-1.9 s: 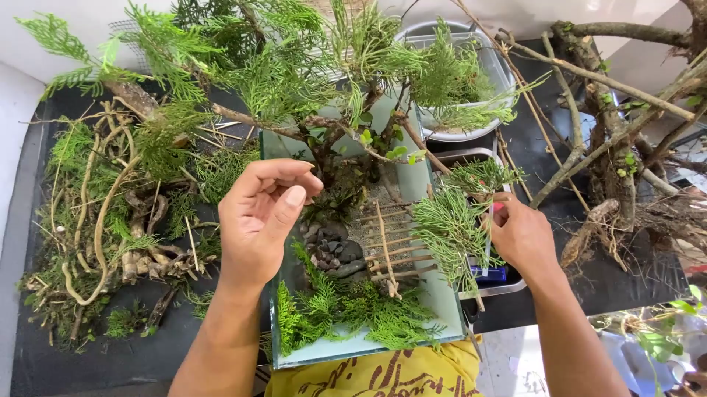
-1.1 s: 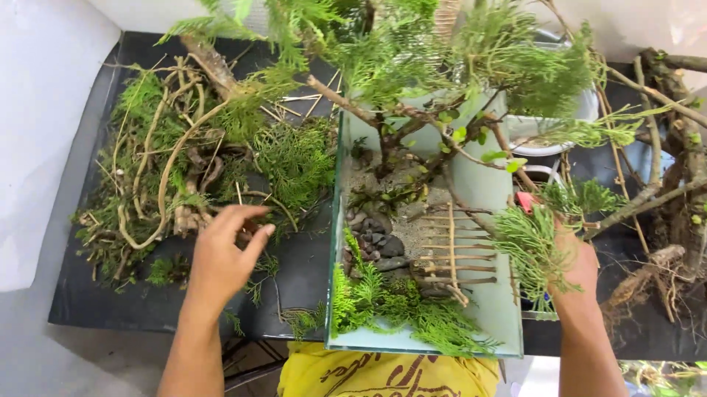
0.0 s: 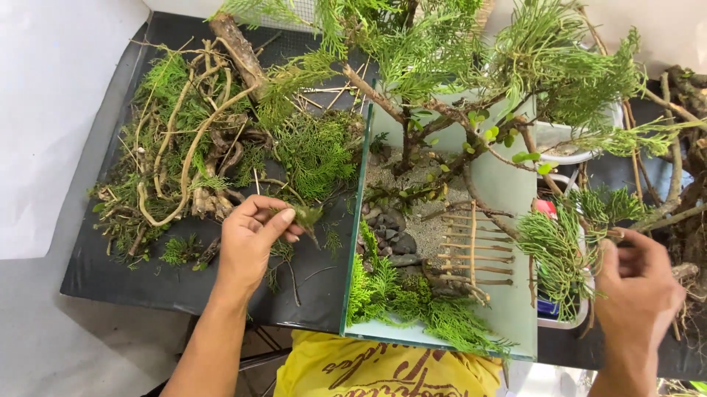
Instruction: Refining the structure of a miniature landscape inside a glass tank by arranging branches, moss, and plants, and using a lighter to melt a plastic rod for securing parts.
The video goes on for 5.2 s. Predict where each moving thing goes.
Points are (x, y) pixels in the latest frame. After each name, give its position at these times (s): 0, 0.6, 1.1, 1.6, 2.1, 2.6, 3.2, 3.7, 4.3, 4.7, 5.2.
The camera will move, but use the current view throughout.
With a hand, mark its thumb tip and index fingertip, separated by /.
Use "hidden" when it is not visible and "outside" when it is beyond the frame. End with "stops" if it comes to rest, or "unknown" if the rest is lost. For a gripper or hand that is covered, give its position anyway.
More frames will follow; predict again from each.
small cypress sprig: (306, 218) (355, 236) (506, 261) (507, 256) (487, 260) (343, 55) (363, 36) (361, 35) (353, 36) (352, 34) (350, 42)
tiny twig piece: hidden hidden hidden hidden hidden (588, 253) (654, 254) (655, 254) (645, 252) stops
left hand: (291, 215)/(288, 210) (318, 207)/(299, 181) (425, 228)/(408, 189) (455, 263)/(439, 257) (441, 263)/(431, 258) (334, 84)/(326, 100) (340, 80)/(323, 108) (338, 83)/(324, 102) (341, 88)/(320, 119) (342, 84)/(329, 109) (342, 89)/(330, 98)
right hand: (606, 243)/(620, 233) (665, 268)/(684, 243) (443, 264)/(452, 253) (453, 259)/(460, 246) (448, 277)/(452, 265) (587, 275)/(590, 255) (680, 269)/(657, 254) (681, 268)/(658, 252) (666, 263)/(649, 251) (662, 261)/(644, 249) (662, 258)/(647, 250)

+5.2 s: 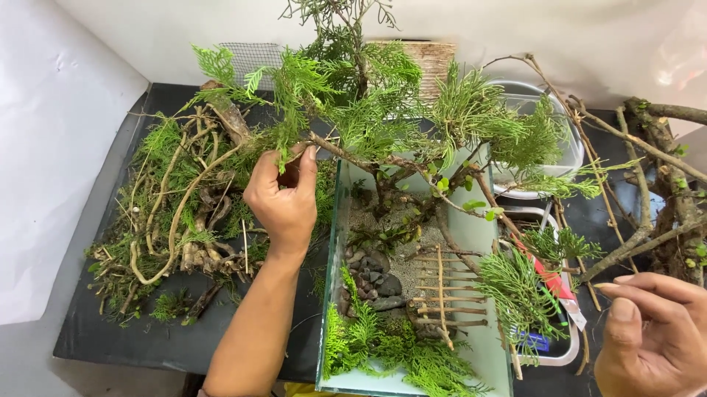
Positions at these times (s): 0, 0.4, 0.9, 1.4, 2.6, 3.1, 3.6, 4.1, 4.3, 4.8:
small cypress sprig: (281, 140) (280, 139) (281, 141) (281, 141) (347, 166) (375, 151) (375, 140) (376, 136) (375, 135) (371, 152)
left hand: (310, 152)/(301, 159) (307, 149)/(300, 152) (313, 152)/(302, 177) (313, 151)/(305, 162) (356, 185)/(354, 177) (378, 171)/(371, 169) (382, 162)/(378, 169) (383, 161)/(370, 149) (382, 159)/(375, 157) (373, 184)/(374, 179)
right hand: (623, 292)/(611, 284) (618, 291)/(610, 283) (617, 290)/(607, 282) (608, 291)/(602, 284) (612, 292)/(603, 287) (615, 295)/(607, 290) (615, 296)/(605, 293) (616, 299)/(606, 295) (617, 299)/(608, 296) (622, 290)/(607, 282)

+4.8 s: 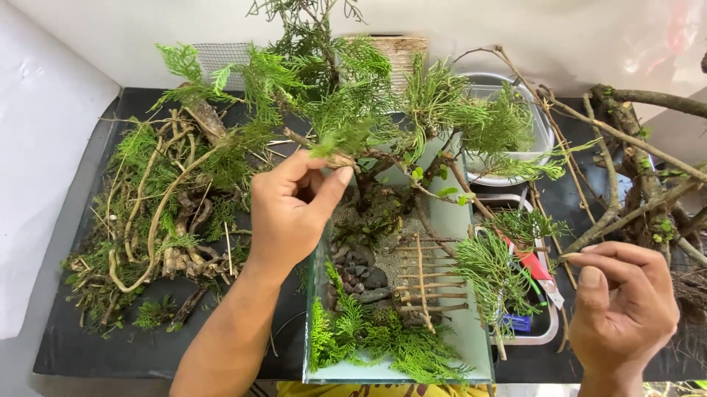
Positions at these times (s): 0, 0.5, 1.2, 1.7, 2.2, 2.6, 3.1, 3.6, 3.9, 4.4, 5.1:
small cypress sprig: (342, 141) (387, 151) (321, 140) (248, 162) (203, 212) (291, 245) (301, 275) stops
broad green cypress frond: (258, 186) (258, 186) (258, 186) (258, 186) (258, 186) (258, 186) (262, 203) (274, 208) (219, 228) (195, 244) (233, 204)
tiny twig piece: (570, 256) (567, 255) (562, 255) (556, 255) stops
left hand: (347, 174)/(348, 168) (387, 181)/(381, 187) (328, 170)/(328, 172) (275, 185)/(269, 191) (223, 233)/(226, 228) (289, 261)/(289, 261) (270, 227)/(281, 216) (281, 217)/(292, 219) (228, 200)/(232, 191) (191, 196)/(185, 191) (206, 182)/(203, 175)
right hand: (588, 262)/(575, 256) (580, 261)/(570, 258) (574, 260)/(565, 259) (568, 258)/(558, 257) (570, 258)/(559, 258) (563, 259)/(560, 257) stops

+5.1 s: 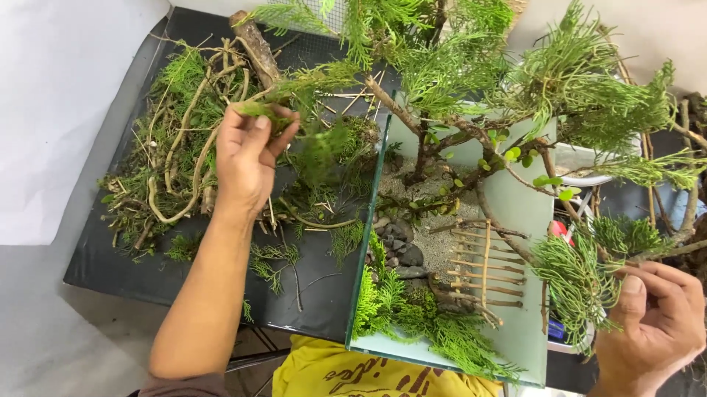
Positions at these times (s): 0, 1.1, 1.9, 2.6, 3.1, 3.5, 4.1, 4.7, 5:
broad green cypress frond: (315, 149) (357, 160) stops
long-stemmed cypress sprig: (274, 260) (286, 260) (286, 240) (290, 225) (303, 266) (353, 317) (493, 155) (523, 163) (504, 171)
tiny twig piece: (625, 266) (621, 268) (647, 270) (687, 275) (694, 268) hidden hidden hidden hidden
left hand: (267, 121)/(265, 113) (278, 272)/(280, 249) (295, 233)/(291, 242) (299, 223)/(303, 215) (309, 266)/(305, 250) (359, 306)/(358, 271) (414, 236)/(422, 212) (425, 213)/(402, 137) (394, 216)/(414, 186)
right hand: (635, 274)/(625, 270) (640, 277)/(625, 276) (664, 280)/(649, 277) outside/(684, 277) (672, 291)/(667, 263) (421, 275)/(407, 255) (480, 202)/(468, 225) (497, 199)/(463, 218) (482, 203)/(461, 229)

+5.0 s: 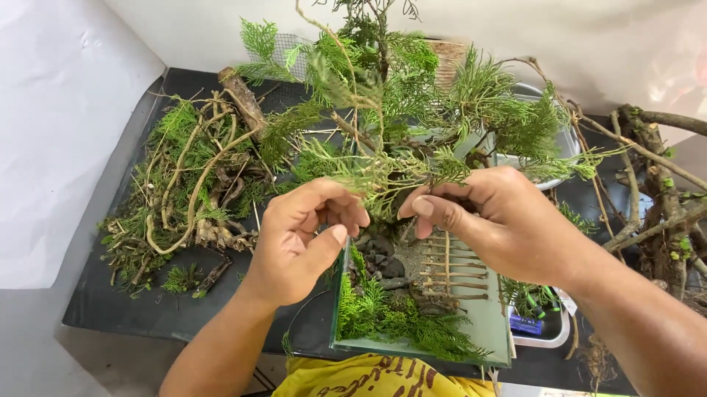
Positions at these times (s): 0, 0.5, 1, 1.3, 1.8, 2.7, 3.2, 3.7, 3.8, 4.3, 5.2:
long-stemmed cypress sprig: (392, 171) (404, 168) (449, 147) (512, 92) (413, 105) (325, 73) (536, 29) (607, 38) (607, 36) (615, 44) (620, 41)
left hand: (347, 222)/(363, 197) (333, 206)/(339, 196) (248, 196)/(251, 186) (286, 192)/(280, 195) (405, 179)/(402, 165) (384, 125)/(379, 118) (557, 75)/(542, 72) (545, 105)/(531, 89) (518, 126)/(510, 116) (469, 146)/(478, 119) (549, 118)/(467, 106)
right hand: (417, 206)/(409, 232) (428, 204)/(422, 234) (460, 192)/(445, 208) (493, 144)/(466, 159) (435, 148)/(435, 180) (622, 208)/(603, 194) (608, 66)/(633, 41) (673, 19)/(650, 40) (697, 12)/(654, 35) (658, 7)/(631, 50) (655, 9)/(619, 42)

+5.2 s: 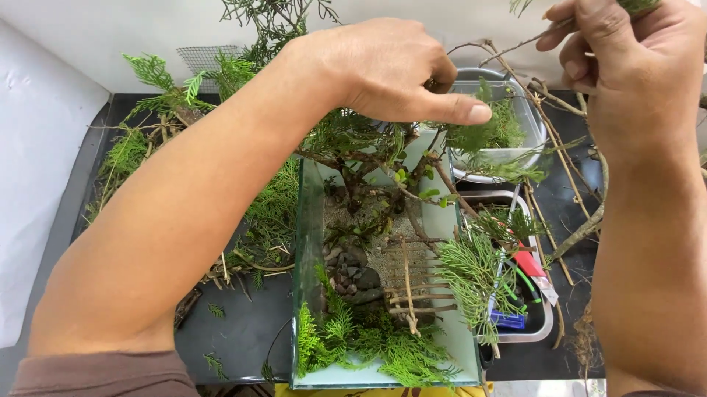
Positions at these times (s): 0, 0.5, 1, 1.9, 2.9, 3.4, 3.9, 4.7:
long-stemmed cypress sprig: (552, 24) (508, 19) (448, 34) (438, 42) (445, 36) (455, 33) (450, 28) (459, 27)
left hand: (485, 118)/(404, 111) (443, 115)/(396, 104) (417, 117)/(374, 106) (408, 115)/(365, 102) (402, 116)/(412, 85) (372, 164)/(378, 143) (329, 245)/(345, 234) (298, 252)/(314, 244)
right hand: outside/(552, 24) (492, 32)/(480, 50) (449, 69)/(445, 73) (447, 81)/(458, 90) (450, 85)/(456, 85) (460, 77)/(450, 75) (455, 74)/(445, 74) (452, 78)/(446, 81)

